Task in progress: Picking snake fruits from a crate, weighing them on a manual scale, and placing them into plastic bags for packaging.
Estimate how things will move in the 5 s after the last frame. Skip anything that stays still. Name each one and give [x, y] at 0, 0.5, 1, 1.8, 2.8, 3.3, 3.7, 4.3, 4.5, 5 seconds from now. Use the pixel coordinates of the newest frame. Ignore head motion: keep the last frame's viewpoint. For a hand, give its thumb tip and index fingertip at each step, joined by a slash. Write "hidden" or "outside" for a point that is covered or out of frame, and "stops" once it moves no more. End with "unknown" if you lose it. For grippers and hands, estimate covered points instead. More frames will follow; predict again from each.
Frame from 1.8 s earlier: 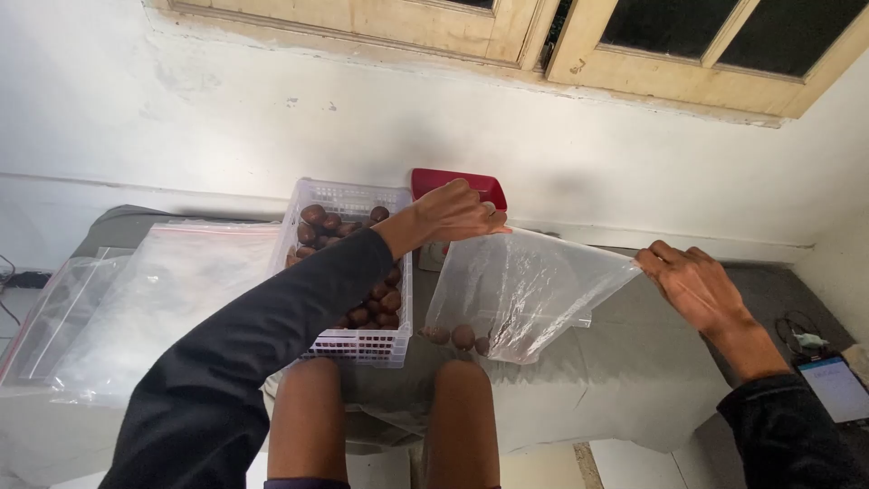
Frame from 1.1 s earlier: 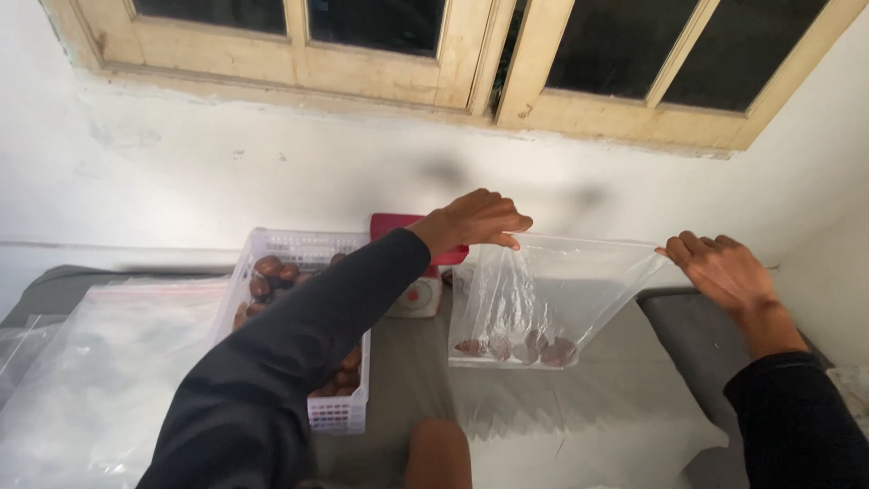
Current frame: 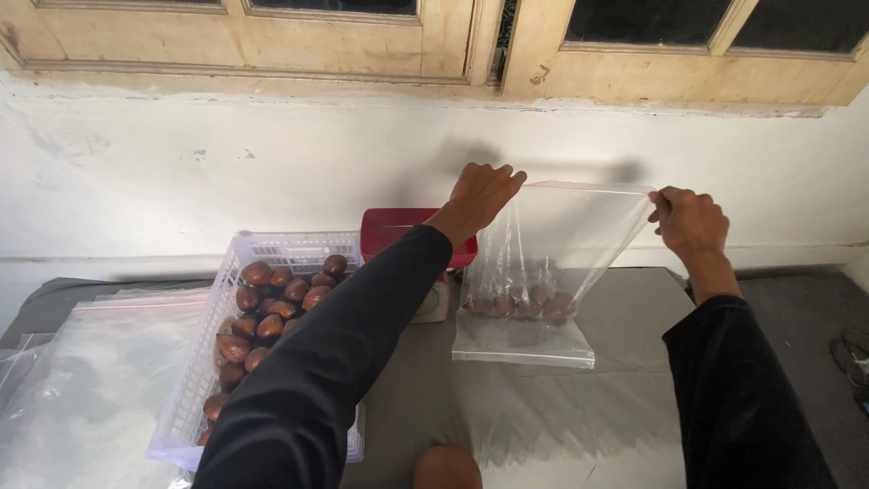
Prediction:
clear zip bag of snake fruits: [540, 253] [537, 250] [536, 236] [543, 236] [538, 235] [531, 241] stops
left hand: [476, 200]/[503, 191] [480, 203]/[499, 189] [499, 336]/[534, 319] [440, 482]/[449, 438] [319, 458]/[322, 417] [233, 353]/[239, 332] [243, 357]/[251, 339] [259, 365]/[264, 343] [257, 364]/[259, 344] [252, 372]/[257, 347]
right hand: [655, 194]/[653, 213] [553, 302]/[561, 300] [489, 316]/[519, 270] [489, 293]/[527, 298] [494, 293]/[549, 270] [404, 319]/[417, 309] [353, 336]/[335, 318] [280, 414]/[299, 397] [274, 425]/[301, 401] [293, 431]/[306, 402]

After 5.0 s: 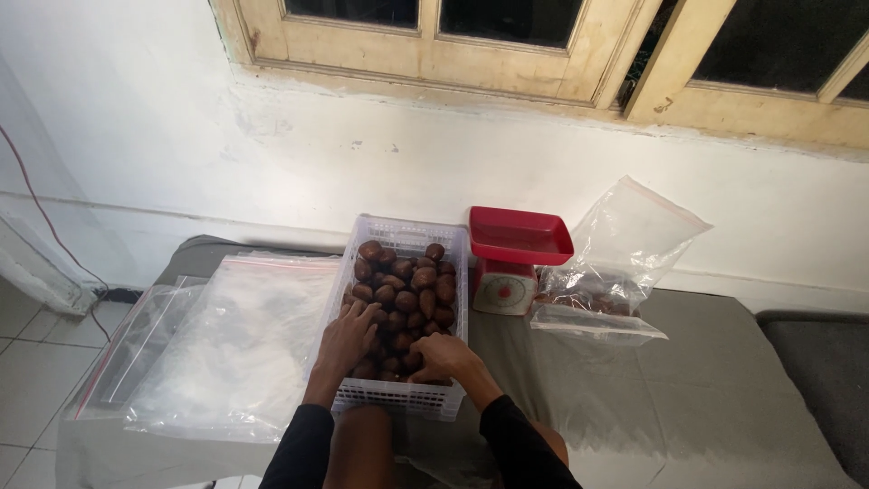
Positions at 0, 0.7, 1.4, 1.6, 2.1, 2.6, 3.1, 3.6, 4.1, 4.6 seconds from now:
brown snake fruit: hidden hidden hidden hidden hidden hidden [419, 324] [418, 321] [430, 312] [523, 216]
right hand: [408, 380]/[414, 361] [410, 385]/[430, 377] [405, 386]/[431, 379] [402, 383]/[428, 376] [409, 382]/[413, 354] [400, 352]/[412, 322] [410, 336]/[422, 308] [409, 326]/[425, 309] [434, 302]/[434, 294] [515, 225]/[529, 208]

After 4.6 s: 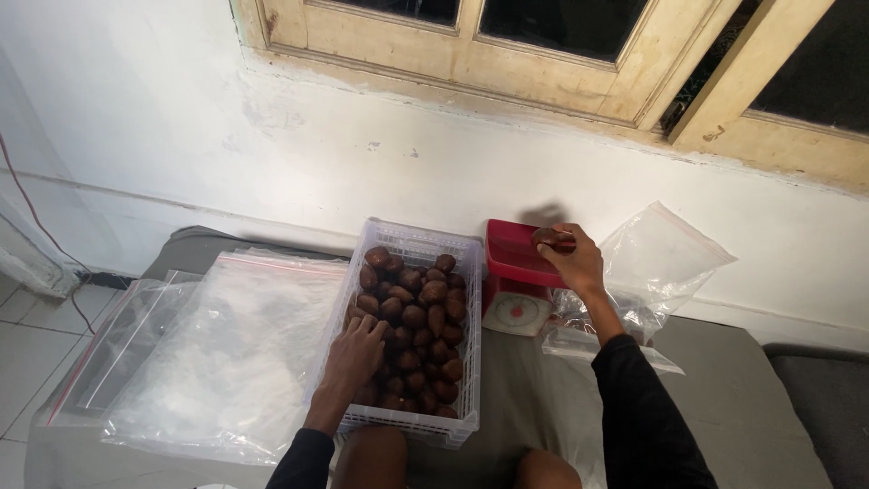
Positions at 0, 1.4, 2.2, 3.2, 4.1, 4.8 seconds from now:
brown snake fruit: [546, 239] [508, 243] stops
brown snake fruit: hidden hidden hidden [438, 351] [559, 247] [534, 248]
right hand: [537, 248]/[552, 230] [510, 249]/[508, 231] [447, 385]/[447, 357] [433, 353]/[443, 328] [557, 242]/[574, 238] [534, 241]/[551, 254]

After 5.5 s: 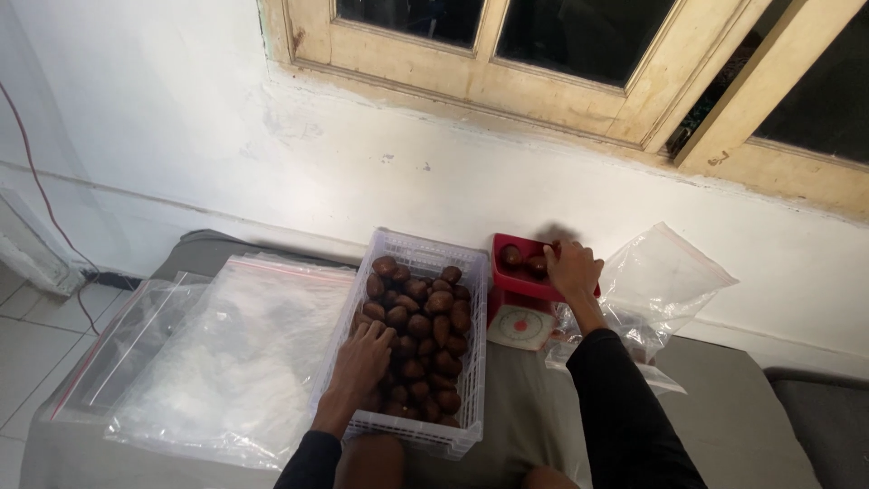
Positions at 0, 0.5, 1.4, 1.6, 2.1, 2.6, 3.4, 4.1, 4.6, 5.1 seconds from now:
brown snake fruit: hidden hidden hidden hidden [436, 356] [608, 269] [566, 269] stops
right hand: [545, 246]/[558, 249] [441, 377]/[441, 372] [359, 404]/[384, 398] [358, 403]/[383, 394] [431, 369]/[447, 343] [599, 277]/[621, 262] [563, 278]/[573, 264] [543, 273]/[535, 269] [424, 373]/[428, 366] [433, 411]/[440, 402]

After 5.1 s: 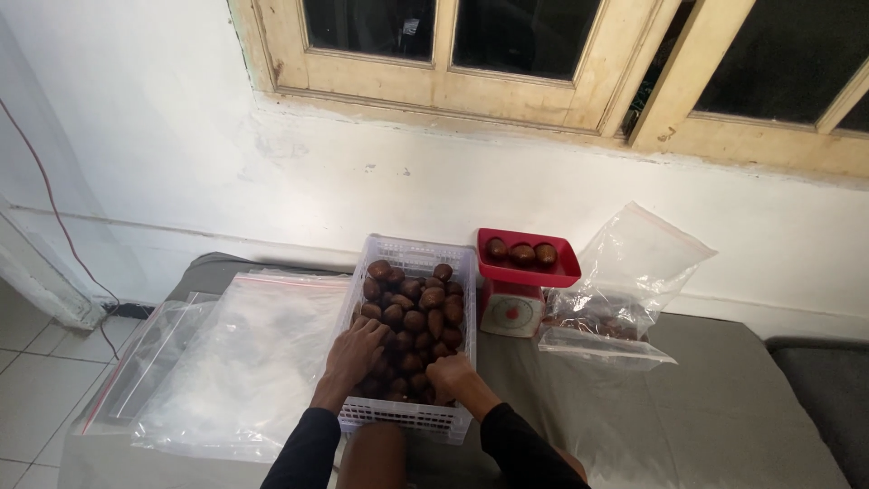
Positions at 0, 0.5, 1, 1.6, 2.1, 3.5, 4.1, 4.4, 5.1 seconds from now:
brown snake fruit: hidden hidden hidden [479, 313] [517, 244] [505, 260] stops
right hand: [436, 399]/[442, 391] [448, 397]/[441, 393] [437, 385]/[446, 386] [492, 298]/[480, 323] [513, 248]/[521, 238] [426, 367]/[420, 357] [391, 400]/[411, 393] [391, 405]/[413, 395] [391, 380]/[404, 389]

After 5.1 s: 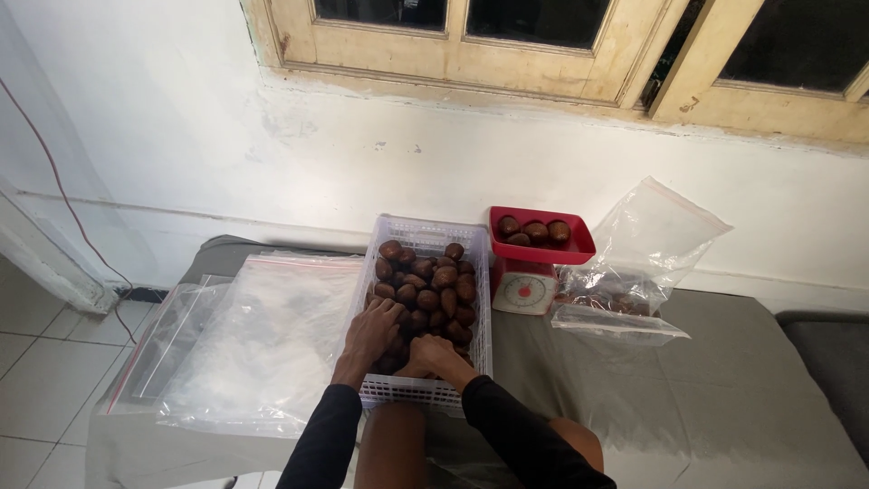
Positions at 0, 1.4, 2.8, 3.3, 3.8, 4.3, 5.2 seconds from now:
brown snake fruit: hidden [517, 310] [544, 241] [547, 243] [538, 243] stops
right hand: [405, 358]/[417, 367] [516, 331]/[523, 294] [545, 245]/[548, 232] [551, 239]/[552, 233] [538, 240]/[543, 237] [534, 226]/[534, 220] [357, 374]/[381, 377]

